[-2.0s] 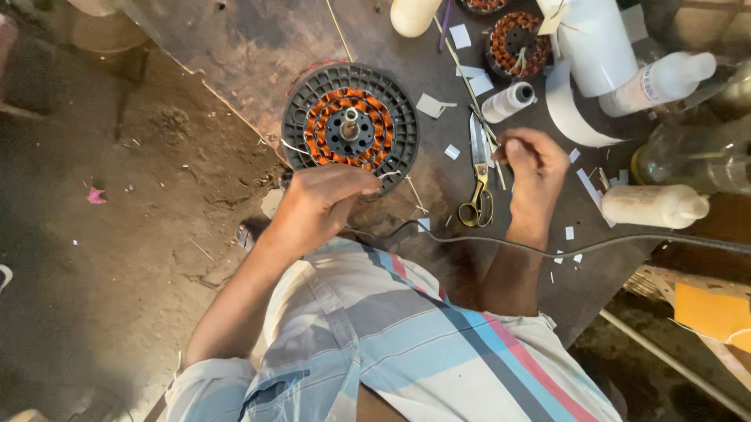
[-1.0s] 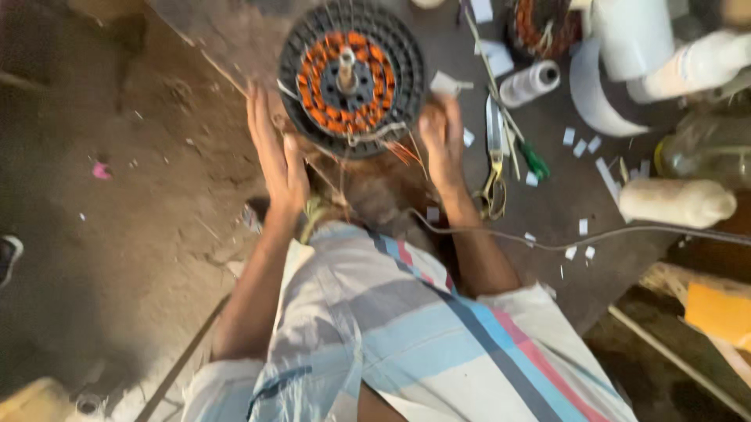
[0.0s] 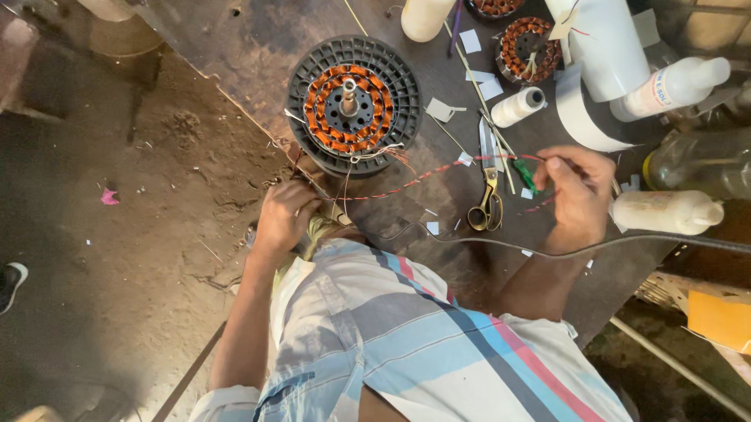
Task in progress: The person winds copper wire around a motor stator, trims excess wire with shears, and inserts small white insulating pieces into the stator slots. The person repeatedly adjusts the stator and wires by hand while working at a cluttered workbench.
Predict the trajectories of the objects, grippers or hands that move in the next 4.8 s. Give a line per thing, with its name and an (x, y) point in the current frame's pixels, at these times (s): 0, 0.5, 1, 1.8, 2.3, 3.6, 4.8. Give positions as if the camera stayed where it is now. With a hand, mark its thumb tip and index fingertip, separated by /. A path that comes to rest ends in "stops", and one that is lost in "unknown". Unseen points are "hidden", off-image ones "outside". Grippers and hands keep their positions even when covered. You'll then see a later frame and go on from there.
red and black twisted wire: (428, 175) (456, 161) (413, 197) (392, 198) (401, 202) (214, 207) (161, 174)
left hand: (314, 206)/(314, 199) (323, 209)/(327, 192) (416, 94)/(414, 84) (353, 86)/(357, 77) (363, 78)/(369, 69) (223, 218)/(233, 204) (187, 218)/(184, 203)
right hand: (557, 165)/(549, 158) (627, 132)/(621, 115) (439, 93)/(435, 79) (389, 127)/(364, 117) (410, 136)/(366, 117) (275, 244)/(259, 195) (483, 199)/(494, 172)

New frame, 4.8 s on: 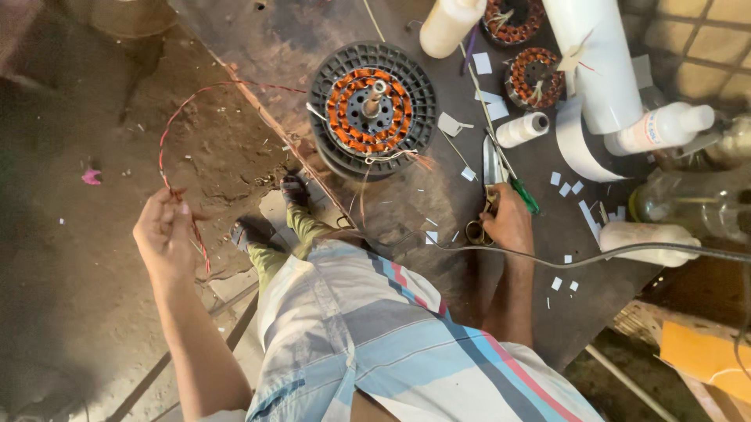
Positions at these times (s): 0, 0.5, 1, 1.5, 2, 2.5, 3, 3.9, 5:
large shears with brass handles: (489, 191) (510, 182) (225, 267) (144, 298) (126, 309) (144, 280) (197, 244) (254, 165) (271, 162)
red and black twisted wire: (163, 158) (157, 157) (178, 206) (190, 242) (187, 250) (194, 243) (264, 249) (271, 235) (256, 252)
left hand: (184, 206)/(183, 190) (178, 191)/(175, 171) (183, 232)/(188, 215) (189, 265)/(192, 243) (189, 269)/(189, 251) (196, 265)/(198, 246) (264, 259)/(273, 256) (271, 243)/(267, 235) (206, 290)/(203, 284)
right hand: (479, 217)/(492, 191) (525, 205)/(515, 212) (348, 214)/(339, 229) (288, 230)/(296, 240) (277, 247)/(291, 249) (282, 242)/(286, 234) (265, 248)/(266, 233) (277, 231)/(280, 209) (293, 206)/(305, 190)

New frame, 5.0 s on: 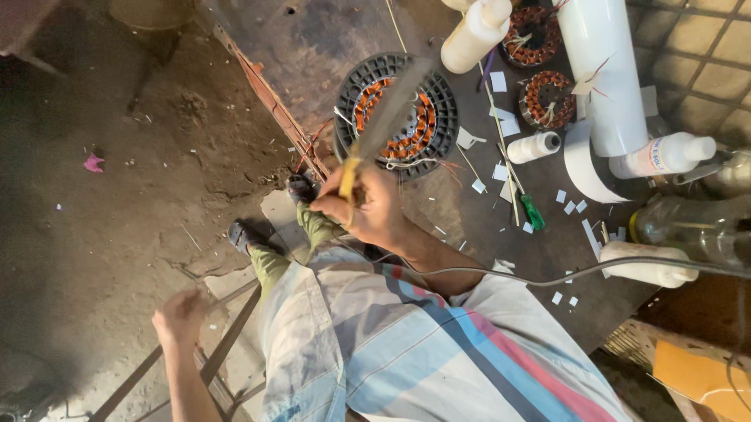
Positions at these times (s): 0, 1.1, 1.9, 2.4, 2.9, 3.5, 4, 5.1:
large shears with brass handles: (357, 158) (333, 176) (302, 149) (301, 224) (304, 220) (300, 214) (304, 219) (308, 209)
red and black twisted wire: (264, 252) (272, 231) (268, 205) (235, 201) (224, 218) (221, 224) (237, 219) (248, 224)
left hand: (205, 288)/(203, 282) (248, 257)/(253, 258) (271, 216)/(275, 214) (244, 208)/(242, 206) (252, 211)/(255, 210) (248, 217)/(251, 215) (258, 214)/(265, 211) (273, 217)/(278, 217)
right hand: (313, 208)/(325, 192) (299, 192)/(311, 190) (295, 207)/(304, 186) (333, 261)/(340, 243) (326, 256)/(338, 234) (325, 246)/(335, 229) (318, 272)/(336, 233) (321, 234)/(335, 223)

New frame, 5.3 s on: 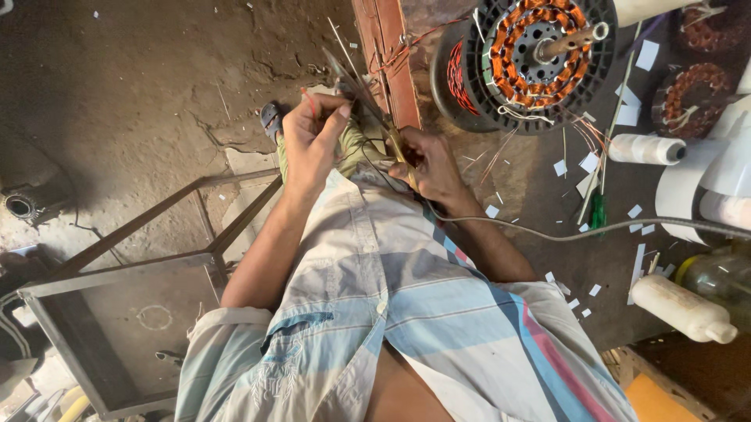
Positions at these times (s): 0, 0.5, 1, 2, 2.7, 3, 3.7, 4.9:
large shears with brass handles: (385, 127) (376, 137) (377, 138) (358, 89) (316, 85) (337, 126) (362, 118) (365, 114)
red and black twisted wire: (315, 107) (346, 103) (336, 113) (298, 95) (300, 86) (262, 51) (319, 75) (288, 85)
left hand: (344, 108)/(347, 111) (346, 117)/(346, 109) (344, 119)/(348, 116) (302, 109)/(306, 112) (293, 101)/(316, 97) (269, 49)/(281, 57) (321, 85)/(325, 93) (325, 94)/(314, 91)
right hand: (385, 173)/(398, 154) (379, 189)/(407, 167) (382, 194)/(398, 166) (376, 133)/(352, 145) (332, 136)/(332, 126) (357, 165)/(364, 157) (374, 171)/(381, 150) (369, 149)/(391, 140)

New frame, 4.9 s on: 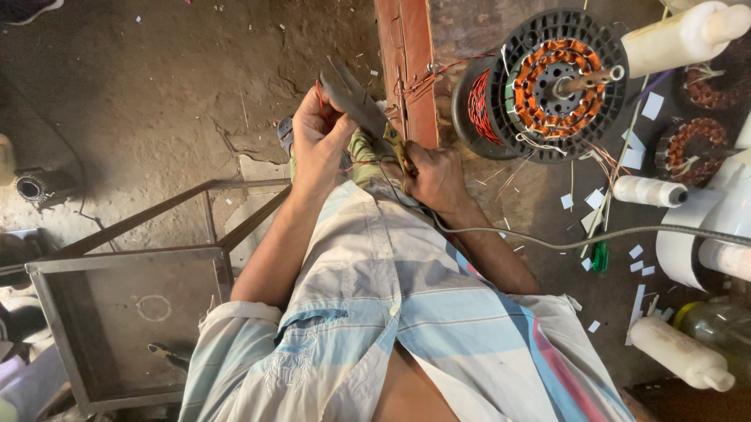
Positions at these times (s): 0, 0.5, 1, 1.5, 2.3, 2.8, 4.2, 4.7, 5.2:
large shears with brass handles: (387, 132) (395, 138) (390, 145) (390, 146) (508, 184) hidden (539, 226) stops
red and black twisted wire: (322, 97) (352, 102) (364, 116) (347, 131) (341, 121) (376, 124) (362, 165) (375, 174) (372, 171)
left hand: (354, 108)/(345, 105) (352, 120)/(348, 111) (357, 114)/(363, 111) (356, 127)/(366, 111) (332, 119)/(334, 126) (376, 145)/(377, 152) (355, 172)/(356, 172) (365, 183)/(364, 175) (362, 175)/(364, 165)
right hand: (387, 165)/(409, 159) (393, 192)/(410, 162) (385, 195)/(405, 173) (389, 182)/(407, 163) (523, 212)/(524, 199) (407, 127)/(398, 111) (372, 168)/(369, 159) (387, 181)/(383, 172) (378, 178)/(378, 166)

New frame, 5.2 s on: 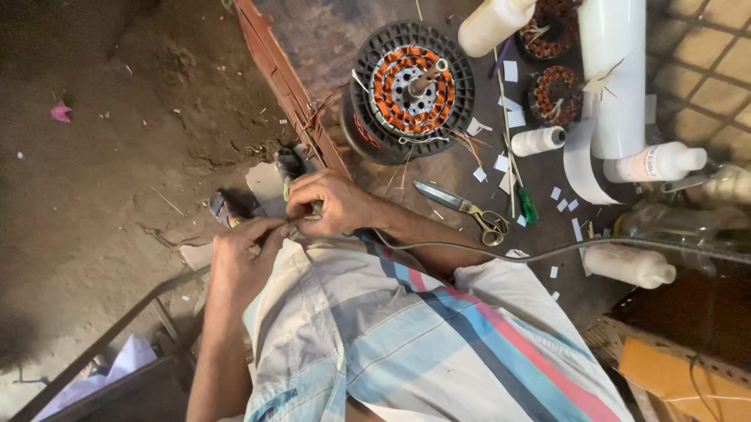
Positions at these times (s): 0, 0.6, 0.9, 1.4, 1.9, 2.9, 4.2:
red and black twisted wire: (290, 222) (189, 251) (179, 259) (275, 211) (281, 206) (297, 195) (295, 208)
left hand: (282, 228)/(280, 219) (76, 260)/(74, 276) outside (267, 212)/(273, 210) (272, 203)/(273, 207) (290, 197)/(292, 200) (297, 212)/(299, 214)
right hand: (298, 225)/(293, 216) (280, 225)/(275, 224) (294, 214)/(289, 213) (290, 230)/(284, 219) (289, 218)/(287, 206) (303, 205)/(309, 207) (312, 212)/(303, 206)

